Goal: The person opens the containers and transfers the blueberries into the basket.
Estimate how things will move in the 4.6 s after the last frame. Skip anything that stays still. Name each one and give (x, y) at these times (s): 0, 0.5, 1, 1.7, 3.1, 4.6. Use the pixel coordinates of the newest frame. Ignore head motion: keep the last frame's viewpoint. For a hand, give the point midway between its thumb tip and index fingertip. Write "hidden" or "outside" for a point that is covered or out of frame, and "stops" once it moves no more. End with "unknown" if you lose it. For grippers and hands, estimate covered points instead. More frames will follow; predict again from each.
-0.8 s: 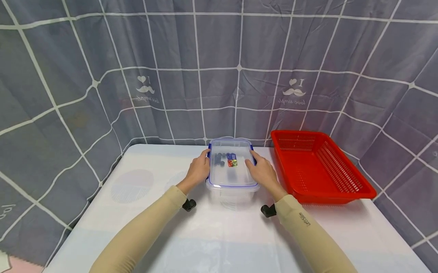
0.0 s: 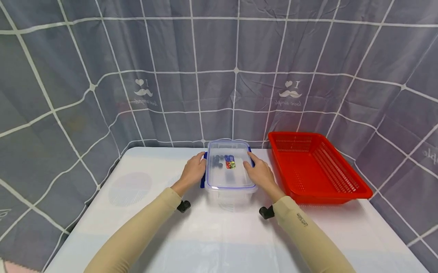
clear plastic lid with blue rim: (230, 165) (230, 165) (230, 165) (230, 164) (231, 160) (208, 151)
left hand: (203, 155) (211, 157) (211, 157) (209, 158) (212, 156) (186, 145)
right hand: (245, 156) (248, 155) (252, 156) (248, 161) (248, 155) (227, 144)

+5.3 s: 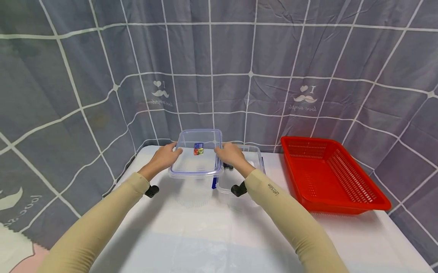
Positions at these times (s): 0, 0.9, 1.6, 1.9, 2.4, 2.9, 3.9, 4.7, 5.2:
clear plastic lid with blue rim: (198, 152) (180, 160) (180, 168) stops
left hand: (177, 144) (159, 154) (161, 163) (161, 166) (160, 168) (160, 166) (204, 164) (221, 171) (220, 171)
right hand: (216, 151) (197, 161) (195, 169) (195, 173) (194, 173) (196, 170) (215, 142) (233, 143) (234, 150)

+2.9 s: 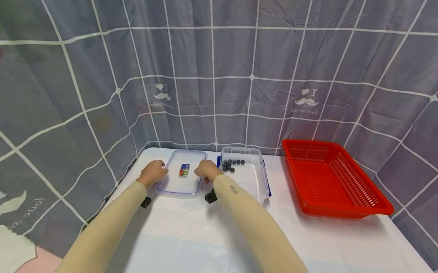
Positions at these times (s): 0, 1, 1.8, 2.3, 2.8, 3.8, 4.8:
left hand: (161, 168) (206, 166) (223, 174) (221, 173) stops
right hand: (197, 173) (216, 145) (234, 145) (235, 152) (239, 158) (239, 163) (239, 165)

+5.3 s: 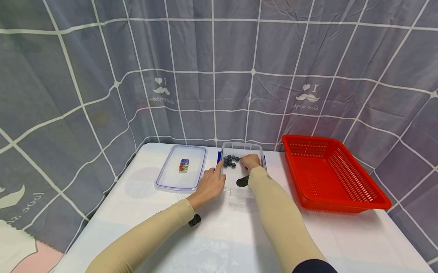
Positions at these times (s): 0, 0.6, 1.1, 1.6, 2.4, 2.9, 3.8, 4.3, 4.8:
blueberry: (241, 159) (240, 158) (240, 157) (237, 151) (243, 142) (259, 137) (297, 143) (304, 154) (307, 162)
right hand: (241, 162) (239, 161) (239, 158) (236, 152) (241, 142) (258, 136) (296, 143) (303, 156) (307, 163)

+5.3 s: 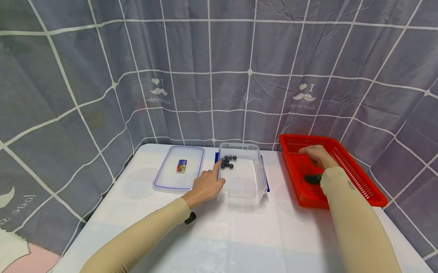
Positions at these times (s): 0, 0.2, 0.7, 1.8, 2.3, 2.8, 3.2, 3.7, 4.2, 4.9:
right hand: (297, 154) (293, 146) (278, 140) (246, 140) (236, 145) (233, 151) (232, 156) (232, 165) stops

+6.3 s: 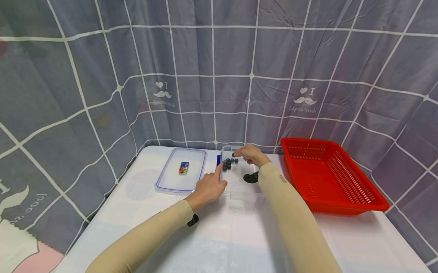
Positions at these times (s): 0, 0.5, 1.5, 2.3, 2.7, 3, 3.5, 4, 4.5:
blueberry: (233, 155) (242, 147) (271, 142) (296, 152) (302, 160) (305, 164) (307, 168) (302, 174) (302, 174)
right hand: (232, 155) (240, 146) (270, 142) (297, 154) (309, 162) (311, 166) (313, 168) (311, 165) (292, 152)

